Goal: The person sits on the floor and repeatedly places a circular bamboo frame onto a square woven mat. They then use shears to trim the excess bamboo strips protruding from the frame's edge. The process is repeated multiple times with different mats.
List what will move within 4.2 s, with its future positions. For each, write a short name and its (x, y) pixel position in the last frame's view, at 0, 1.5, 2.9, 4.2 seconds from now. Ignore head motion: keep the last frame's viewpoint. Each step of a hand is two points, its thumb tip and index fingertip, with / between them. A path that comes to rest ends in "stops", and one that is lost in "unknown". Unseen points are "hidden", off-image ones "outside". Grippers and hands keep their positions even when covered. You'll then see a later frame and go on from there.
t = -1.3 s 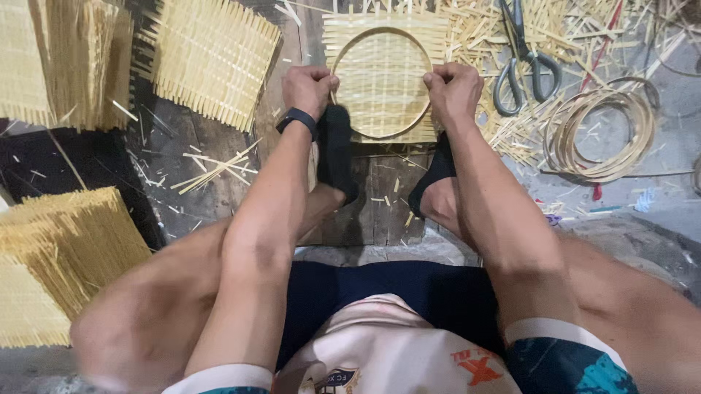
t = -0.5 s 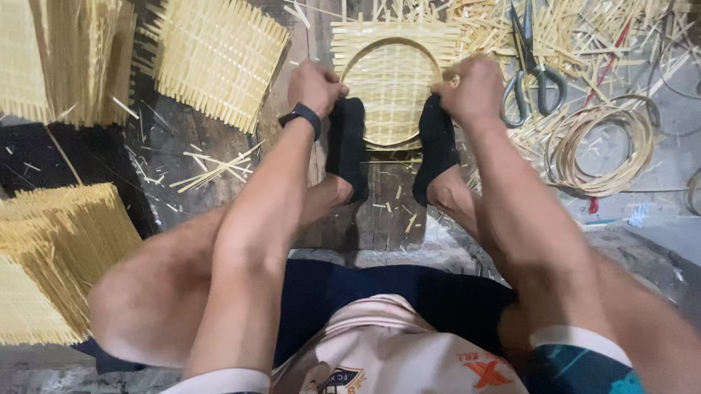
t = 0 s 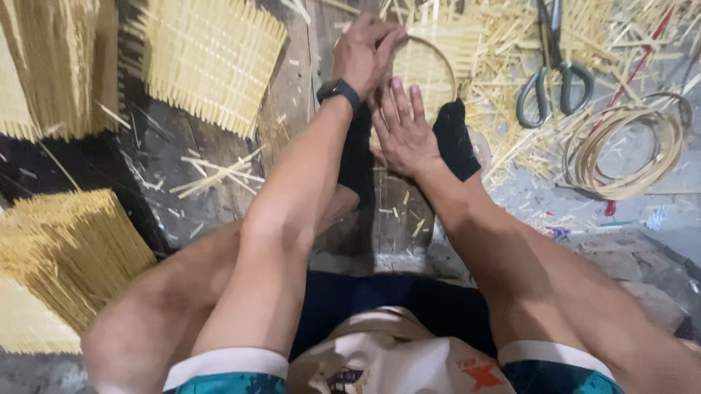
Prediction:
bamboo hoop frame: (406, 88) (405, 93) hidden (412, 102)
woven bamboo mat: (411, 79) (407, 94) (416, 97) hidden
large metal shears: (553, 63) (553, 63) (553, 63) (484, 99)
left hand: (399, 35)/(398, 29) (369, 70)/(357, 45) (399, 117)/(376, 93) (431, 135)/(415, 74)
right hand: (371, 149)/(372, 99) (634, 60)/(648, 48) (425, 99)/(451, 60) (491, 119)/(512, 111)

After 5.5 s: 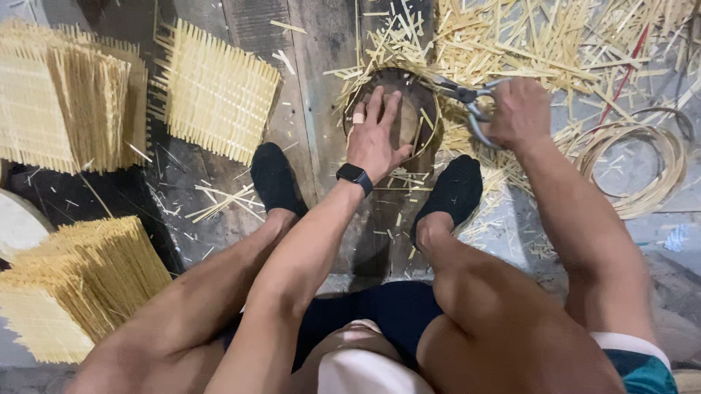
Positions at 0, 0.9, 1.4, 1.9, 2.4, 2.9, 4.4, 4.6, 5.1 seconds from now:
bamboo hoop frame: (392, 116) (390, 115) (396, 120) (395, 123) (389, 122) (388, 124) (371, 130) (370, 127) (386, 126)
round wooden mold: (392, 116) (390, 116) (396, 121) (395, 123) (390, 122) (390, 124) (369, 131) (368, 129) (384, 131)
large metal shears: (466, 96) (458, 91) (451, 94) (450, 92) (457, 98) (461, 96) (509, 90) (519, 75) (526, 77)
left hand: (406, 152)/(397, 91) (406, 148)/(391, 87) (393, 160)/(411, 100) (403, 155)/(406, 91) (401, 153)/(400, 90) (393, 158)/(416, 106) (371, 129)/(337, 121) (338, 108)/(316, 102) (368, 91)/(365, 88)
right hand: (477, 110)/(506, 100) (472, 113)/(504, 94) (478, 103)/(498, 98) (470, 110)/(495, 94) (477, 110)/(501, 107) (475, 107)/(495, 102) (486, 92)/(493, 101) (508, 99)/(537, 98) (480, 91)/(485, 84)

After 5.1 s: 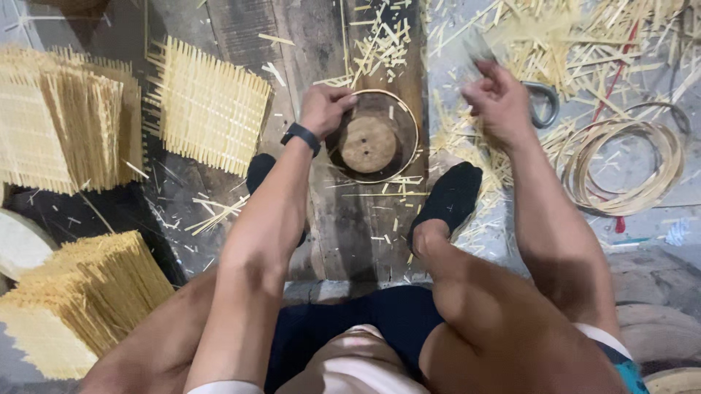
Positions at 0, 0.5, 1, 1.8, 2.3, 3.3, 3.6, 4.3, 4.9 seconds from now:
bamboo hoop frame: (373, 136) (384, 138) (382, 139) (385, 134) (387, 133) (319, 76) hidden hidden hidden
woven bamboo mat: hidden hidden hidden hidden (382, 134) (319, 76) hidden hidden hidden
round wooden mold: (371, 140) (382, 139) (382, 140) (384, 133) (399, 136) (458, 139) (428, 142) (370, 128) hidden
woven bamboo mat: (211, 106) (211, 106) (211, 106) (211, 106) (211, 106) (211, 106) (211, 106) (193, 100) (365, 127)
left hand: (353, 101)/(350, 98) (381, 92)/(375, 89) (342, 134)/(341, 132) (360, 163)/(363, 163) (378, 150)/(369, 130) (297, 106)/(312, 118) (376, 122)/(383, 137) (253, 141)/(227, 129) (353, 190)/(362, 177)
right hand: (462, 99)/(468, 91) (420, 117)/(425, 119) (426, 140)/(427, 139) (414, 153)/(414, 157) (384, 157)/(420, 105) (485, 134)/(468, 119) (468, 131)/(432, 124) (399, 140)/(393, 138) (429, 121)/(429, 127)

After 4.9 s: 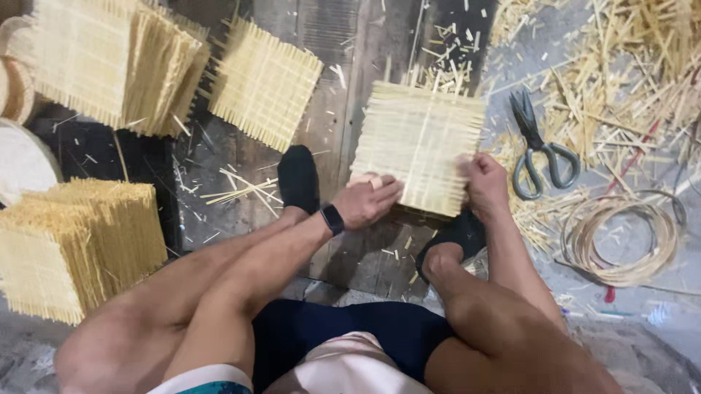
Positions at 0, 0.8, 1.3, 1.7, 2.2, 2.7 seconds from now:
bundle of bamboo hoops: (621, 238) (621, 238) (675, 234) outside outside outside
left hand: (387, 203)/(400, 193) (373, 152)/(370, 149) (337, 127)/(329, 117) (372, 123)/(367, 106) (495, 188)/(502, 163) (455, 171)/(455, 153)
right hand: (464, 161)/(462, 166) (454, 163)/(467, 158) (606, 236)/(621, 238) outside outside outside

